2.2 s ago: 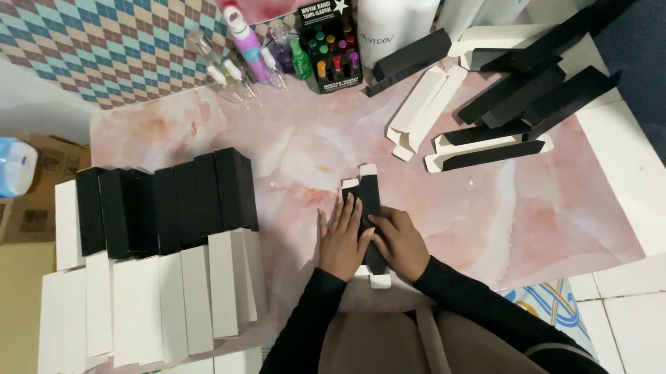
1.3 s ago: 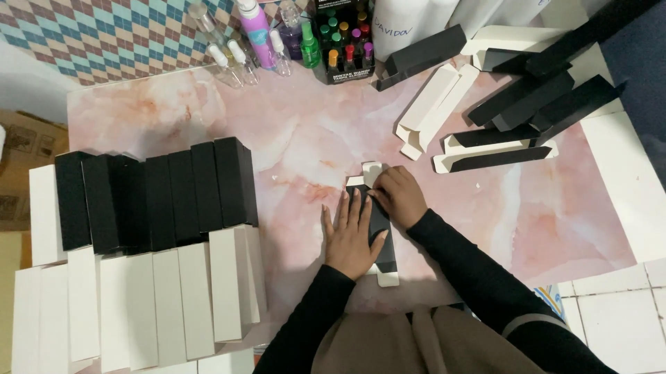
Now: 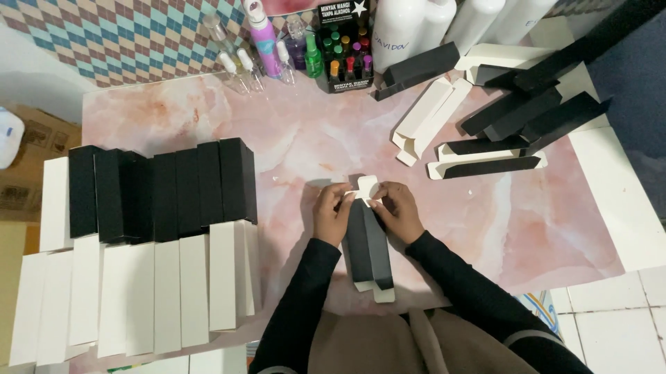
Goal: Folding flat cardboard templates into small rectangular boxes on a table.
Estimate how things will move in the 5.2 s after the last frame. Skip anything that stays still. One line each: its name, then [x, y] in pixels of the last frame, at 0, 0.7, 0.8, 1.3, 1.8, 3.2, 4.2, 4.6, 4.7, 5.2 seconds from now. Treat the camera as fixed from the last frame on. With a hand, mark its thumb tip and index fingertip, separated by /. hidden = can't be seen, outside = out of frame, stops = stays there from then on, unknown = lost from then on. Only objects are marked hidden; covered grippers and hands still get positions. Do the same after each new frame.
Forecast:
black cardboard box with white interior: [367, 241] [365, 245] [365, 245] [365, 246] [365, 243] [370, 240] [393, 185] [354, 206] [357, 208] [364, 220]
left hand: [352, 193]/[349, 184] [365, 204]/[358, 182] [365, 204]/[358, 185] [361, 204]/[354, 184] [363, 205]/[355, 184] [360, 200]/[358, 198] [341, 191]/[346, 175] [343, 195]/[323, 168] [346, 197]/[324, 168] [362, 205]/[341, 164]
right hand: [370, 201]/[376, 197] [373, 204]/[373, 195] [372, 202]/[373, 194] [371, 201]/[370, 199] [370, 201]/[368, 200] [376, 196]/[377, 194] [427, 191]/[433, 187] [379, 240]/[380, 238] [389, 219]/[389, 210] [374, 192]/[381, 165]

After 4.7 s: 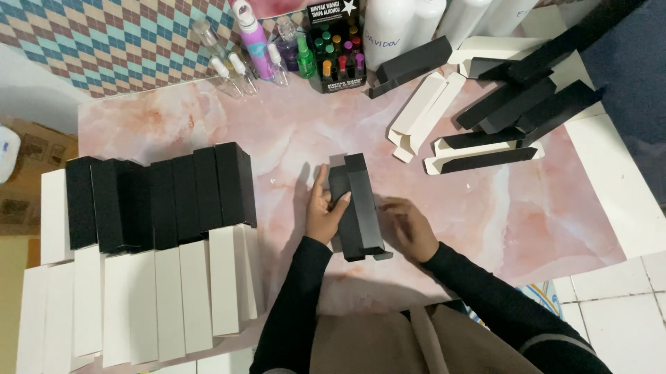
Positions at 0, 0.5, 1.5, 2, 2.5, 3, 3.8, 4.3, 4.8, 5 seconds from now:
black cardboard box with white interior: [356, 208] [362, 219] [361, 230] [361, 230] [362, 235] [363, 238] [365, 231] [371, 191] [359, 201] [364, 210]
left hand: [344, 197]/[321, 169] [360, 204]/[338, 165] [352, 200]/[359, 191] [354, 202]/[341, 175] [357, 202]/[357, 196] [356, 199]/[359, 194] [348, 195]/[345, 188] [360, 205]/[348, 180] [357, 202]/[335, 171] [364, 209]/[347, 172]
right hand: [387, 217]/[387, 208] [372, 191]/[377, 163] [360, 205]/[363, 193] [362, 197]/[364, 190] [360, 201]/[360, 193] [365, 195]/[364, 198] [378, 185]/[371, 187] [387, 185]/[378, 185] [374, 196]/[359, 196] [377, 202]/[363, 196]

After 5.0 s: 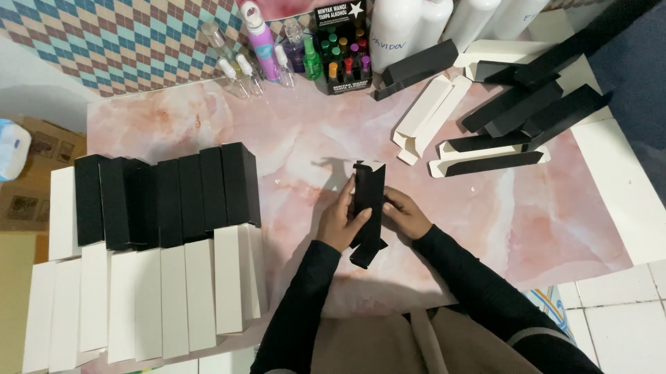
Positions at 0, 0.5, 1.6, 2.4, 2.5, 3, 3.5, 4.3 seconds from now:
black cardboard box with white interior: [368, 210] [368, 213] [365, 216] [357, 181] [358, 184] [357, 206] [360, 238] [373, 244]
left hand: [369, 209]/[352, 172] [372, 208]/[364, 208] [370, 206]/[363, 209] [368, 208]/[362, 204] [363, 209]/[358, 206] [360, 199]/[356, 193] [360, 192]/[350, 210] [365, 200]/[357, 190]
right hand: [381, 202]/[368, 196] [375, 201]/[387, 204] [378, 198]/[386, 211] [377, 196]/[384, 209] [376, 198]/[383, 209] [370, 206]/[385, 217] [372, 203]/[382, 216] [367, 202]/[369, 200]

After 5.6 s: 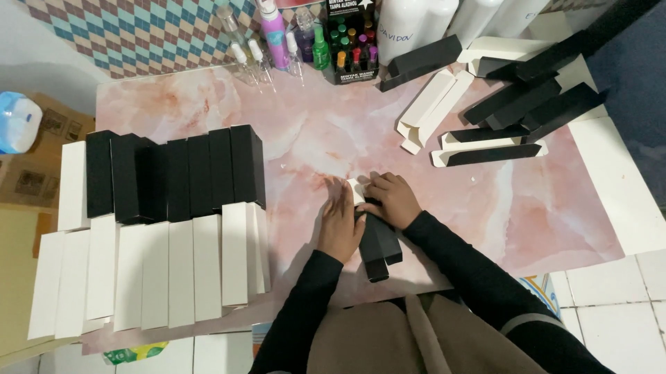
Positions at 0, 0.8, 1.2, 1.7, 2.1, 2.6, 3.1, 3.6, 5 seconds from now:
black cardboard box with white interior: [376, 233] [371, 231] [361, 234] [363, 240] [364, 244] [365, 244] [363, 183] [354, 213] [363, 231]
left hand: [362, 215]/[347, 182] [353, 197]/[349, 177] [355, 199]/[354, 183] [354, 203]/[355, 185] [357, 201]/[356, 187] [353, 200]/[351, 195] [322, 188]/[317, 163] [341, 198]/[324, 170] [349, 198]/[350, 190]
right hand: [358, 207]/[367, 195] [360, 200]/[362, 184] [361, 207]/[367, 187] [361, 210]/[370, 191] [359, 212]/[365, 195] [355, 201]/[357, 198] [371, 216]/[372, 218] [366, 200]/[371, 183] [361, 194]/[364, 195]

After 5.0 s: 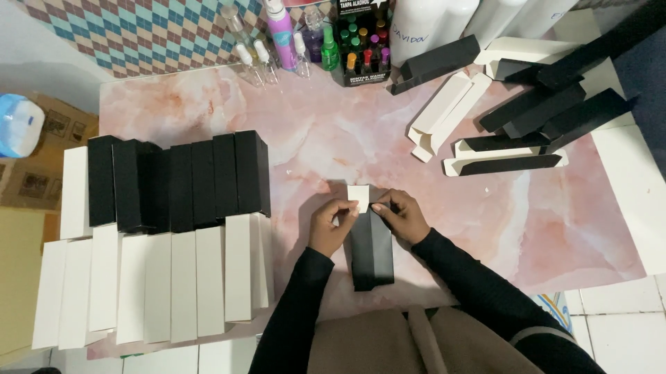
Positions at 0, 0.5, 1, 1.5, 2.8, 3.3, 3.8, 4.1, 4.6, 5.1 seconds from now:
left hand: [358, 210]/[359, 202] [362, 211]/[362, 203] [365, 210]/[358, 215] [363, 210]/[359, 214] [377, 261]/[352, 228] [380, 262]/[375, 244] [380, 259]/[367, 249] [378, 259]/[372, 256] stops
right hand: [370, 205]/[373, 206] [368, 210]/[375, 206] [374, 206]/[375, 211] [370, 209]/[373, 211] [389, 258]/[389, 238] [396, 258]/[390, 242] [397, 258]/[391, 253] [395, 261]/[386, 255] [394, 259]/[387, 255] [397, 253]/[407, 253]

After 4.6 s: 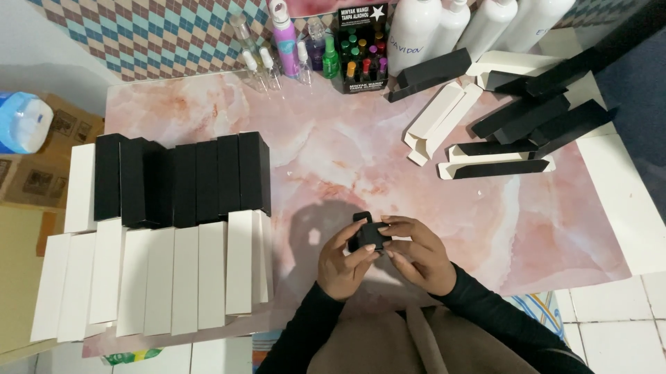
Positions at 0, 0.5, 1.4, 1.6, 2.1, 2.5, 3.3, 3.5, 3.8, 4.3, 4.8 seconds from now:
left hand: [374, 253]/[372, 248] [373, 254]/[367, 248] [370, 255]/[358, 228] [372, 258]/[368, 234] [372, 258]/[358, 249] [370, 257]/[367, 252] [374, 287]/[366, 237] [369, 271]/[365, 237] [371, 271]/[366, 237] [371, 272]/[365, 239] [371, 270]/[359, 233]
right hand: [390, 249]/[384, 245] [393, 245]/[403, 245] [383, 253]/[380, 223] [381, 254]/[372, 232] [381, 250]/[389, 245] [381, 254]/[376, 250] [377, 200]/[379, 184] [375, 206]/[380, 184] [375, 200]/[378, 186] [366, 201]/[377, 199] [373, 205]/[377, 182]

